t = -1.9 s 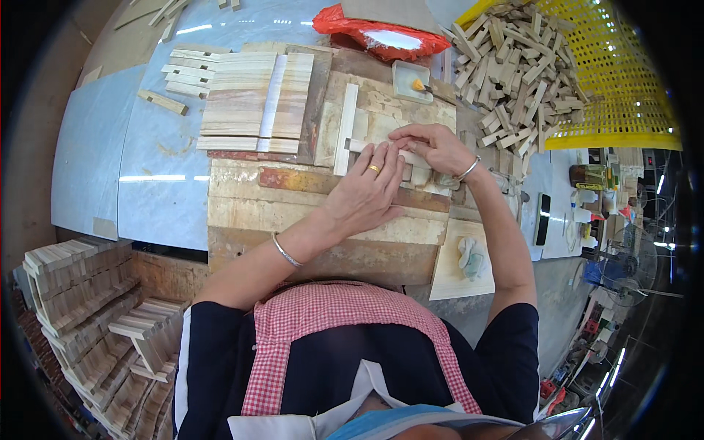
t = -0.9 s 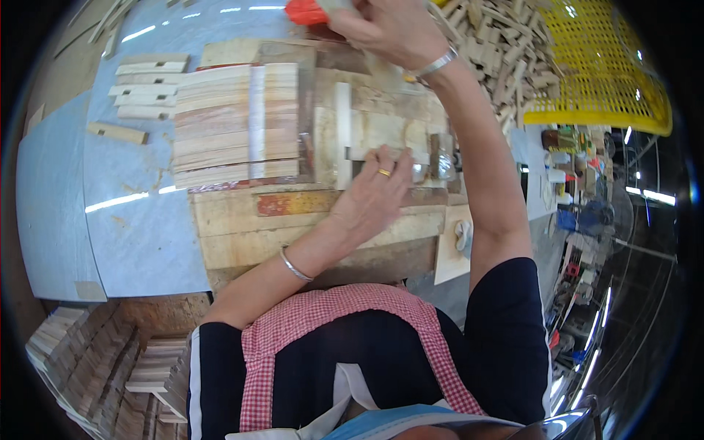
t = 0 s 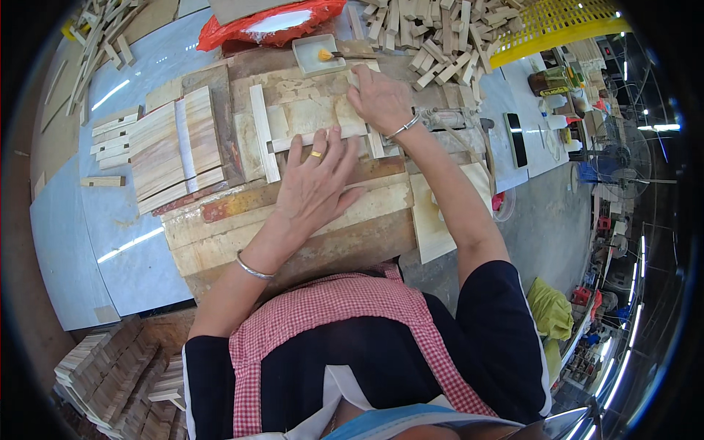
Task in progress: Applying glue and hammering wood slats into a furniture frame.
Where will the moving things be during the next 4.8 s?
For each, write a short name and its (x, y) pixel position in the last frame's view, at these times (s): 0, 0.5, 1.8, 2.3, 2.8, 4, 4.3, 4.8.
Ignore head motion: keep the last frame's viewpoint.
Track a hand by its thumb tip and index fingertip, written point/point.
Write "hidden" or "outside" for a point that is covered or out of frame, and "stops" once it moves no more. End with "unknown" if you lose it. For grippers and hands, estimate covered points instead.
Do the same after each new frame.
H-shaped wooden frame: (313, 137) hidden (294, 141) (312, 137) (312, 86) (314, 139) (315, 139) (308, 135)
crumpled white rag: (442, 205) (442, 205) (442, 205) (442, 205) (442, 198) (364, 113) (272, 142) (427, 187)
right hand: (350, 89)/(357, 74) (358, 87)/(358, 73) (298, 151)/(267, 141) (421, 151)/(413, 135) (436, 208)/(438, 185) (364, 123)/(352, 111) (288, 146)/(273, 140) (429, 186)/(433, 167)

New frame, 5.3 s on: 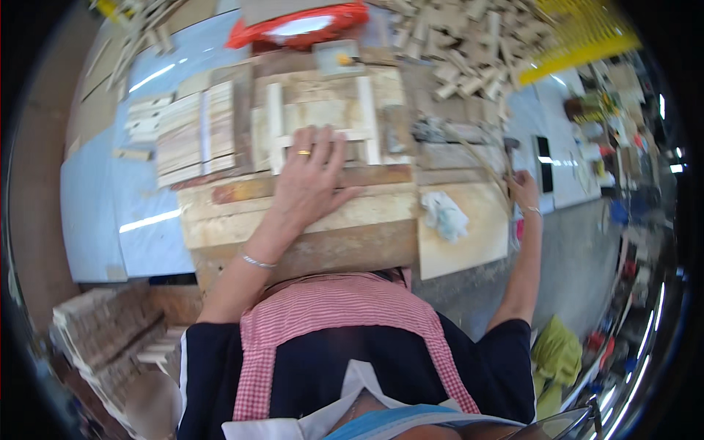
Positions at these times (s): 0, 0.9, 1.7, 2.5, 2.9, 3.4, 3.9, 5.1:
H-shaped wooden frame: (323, 136) (316, 136) (313, 139) (307, 134) (145, 309) (171, 374) (172, 371) hidden
notched wooden slat: (368, 119) (364, 118) (367, 114) (380, 109) (143, 258) (151, 359) (157, 360) hidden
notched wooden slat: (196, 172) (196, 172) (196, 172) (196, 172) (196, 172) (196, 172) (193, 171) (279, 131)
claw hammer: (510, 156) (394, 133) (302, 136) (526, 154) hidden hidden hidden (506, 146)
left hand: (354, 186)/(336, 134) (353, 187)/(335, 135) (351, 190)/(339, 152) (342, 139)/(337, 128) (171, 290)/(154, 288) (173, 366)/(166, 368) (175, 372)/(166, 371) (252, 152)/(258, 128)
right hand: (505, 176)/(512, 174) (408, 166)/(415, 145) (330, 160)/(325, 138) (525, 173)/(528, 164) (510, 126)/(512, 118) (465, 92)/(457, 79) (196, 184)/(186, 173) (271, 113)/(277, 88)

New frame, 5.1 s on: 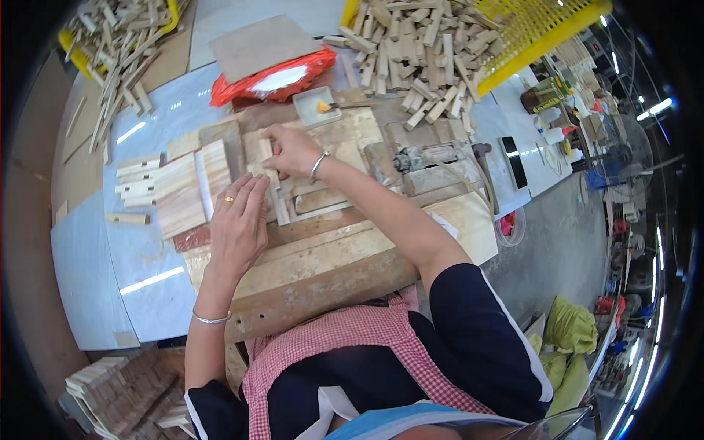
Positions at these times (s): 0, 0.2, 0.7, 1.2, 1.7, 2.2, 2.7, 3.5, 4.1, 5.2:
short wooden crossbar: hidden hidden (443, 109) (312, 166) (308, 186) (310, 185) (325, 185) (323, 183) hidden (318, 182)
notched wooden slat: hidden hidden hidden (187, 156) (187, 156) (187, 156) (186, 160) (362, 146) (366, 158) (357, 160)
left hand: (258, 205)/(262, 181) (265, 203)/(272, 180) (261, 206)/(270, 181) (262, 202)/(271, 178) (264, 203)/(272, 180) (349, 217)/(325, 179) (359, 229)/(336, 185) (358, 225)/(339, 178) unknown
right hand: (265, 165)/(266, 140) (288, 147)/(286, 131) (437, 97)/(446, 108) (341, 164)/(333, 154) (341, 182)/(325, 177) (339, 180)/(320, 163) (205, 152)/(200, 138) (337, 115)/(335, 94) (345, 127)/(349, 115) (347, 138)/(347, 125)

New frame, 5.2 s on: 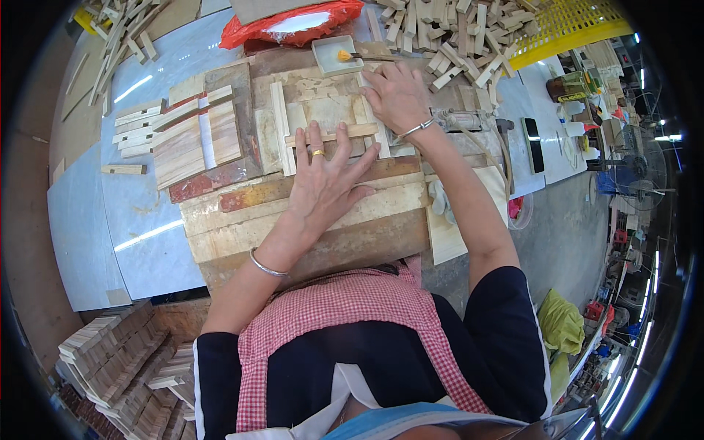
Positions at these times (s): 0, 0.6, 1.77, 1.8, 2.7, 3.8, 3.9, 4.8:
notched wooden slat: (282, 129) (282, 129) (275, 128) (276, 126) (287, 108) (284, 131) stops
short wooden crossbar: (331, 134) (330, 134) (329, 134) (330, 132) (332, 116) (334, 138) stops
crumpled white rag: (440, 200) (439, 195) (444, 149) (449, 157) (448, 191) (283, 114) (313, 117) (457, 200)
left hand: (370, 188)/(380, 144) (362, 184)/(344, 134) (340, 141)/(336, 123) (338, 137)/(336, 122) (343, 123)/(346, 111) (371, 191)/(348, 151) (369, 189)/(345, 142) (364, 182)/(346, 132)
right hand: (366, 92)/(367, 78) (439, 196)/(441, 177) (439, 142)/(441, 132) (445, 153)/(447, 144) (447, 188)/(450, 177) (291, 128)/(285, 122) (328, 118)/(324, 109) (505, 158)/(514, 157)

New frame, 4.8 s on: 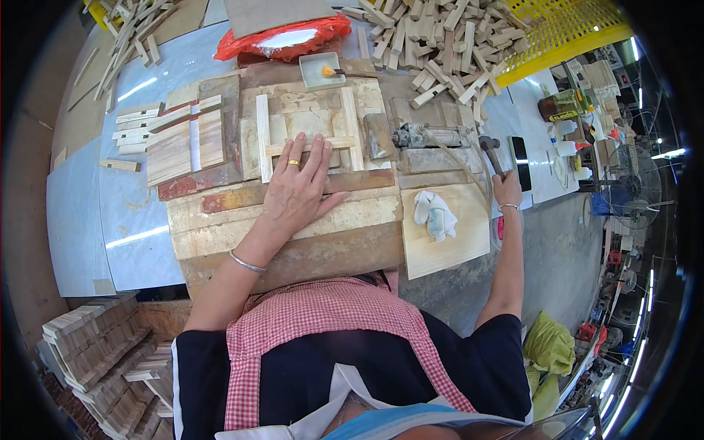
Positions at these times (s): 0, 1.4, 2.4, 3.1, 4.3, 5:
notched wooden slat: (264, 137) (266, 137) (260, 136) (100, 303) (176, 415) hidden
short wooden crossbar: (310, 145) (312, 146) (306, 136) (134, 266) (153, 391) (153, 391)
notched wooden slat: (352, 128) (356, 131) (348, 126) (142, 210) (139, 377) (139, 377)
notched wooden slat: (187, 170) (187, 170) (187, 170) (187, 170) (185, 174) (275, 122)
claw hammer: (492, 154) (358, 122) (494, 147) hidden hidden (490, 157)
left hand: (342, 192)/(326, 143) (344, 194)/(326, 147) (317, 161)/(313, 136) (153, 271)/(139, 256) (149, 394)/(141, 391) (207, 221)/(203, 201)
right hand: (492, 176)/(502, 176) (375, 170)/(386, 163) (491, 175)/(497, 173) (503, 178)/(505, 170) (180, 179)/(174, 172) (266, 96)/(270, 82)

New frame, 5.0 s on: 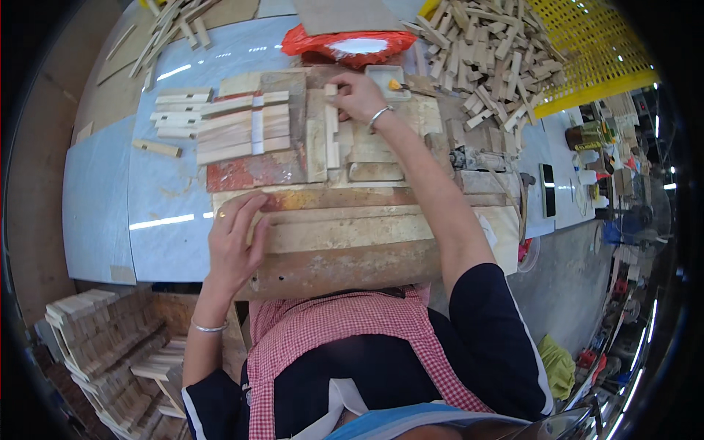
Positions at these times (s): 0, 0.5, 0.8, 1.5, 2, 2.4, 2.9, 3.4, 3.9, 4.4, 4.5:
notched wooden slat: (332, 126) (328, 136) (329, 135) (331, 134) (331, 140) stops
short wooden crossbar: hidden (436, 31) (431, 29) (442, 50) (369, 156) (368, 155) (371, 156) (375, 160) (379, 155) stops
notched wooden slat: (244, 101) (244, 101) (244, 101) (244, 101) (244, 101) (244, 101) (244, 101) (262, 84) (421, 139) (421, 147) (420, 148)
left hand: (259, 219)/(259, 198) (332, 181)/(334, 153) (333, 183)/(334, 155) (328, 174)/(335, 150) (324, 173)/(331, 145) (358, 181)/(352, 149) (402, 210)/(390, 160) (403, 213)/(397, 177) (400, 208)/(397, 156) (412, 214)/(422, 166) (410, 214)/(423, 170)
right hand: (325, 100)/(328, 86) (347, 92)/(350, 83) (426, 42)/(435, 36) (455, 83)/(452, 66) (409, 163)/(386, 151) (412, 162)/(383, 151) (312, 95)/(306, 80) (232, 79)/(242, 62) (409, 104)/(416, 87) (406, 112)/(413, 104) (405, 112)/(411, 105)

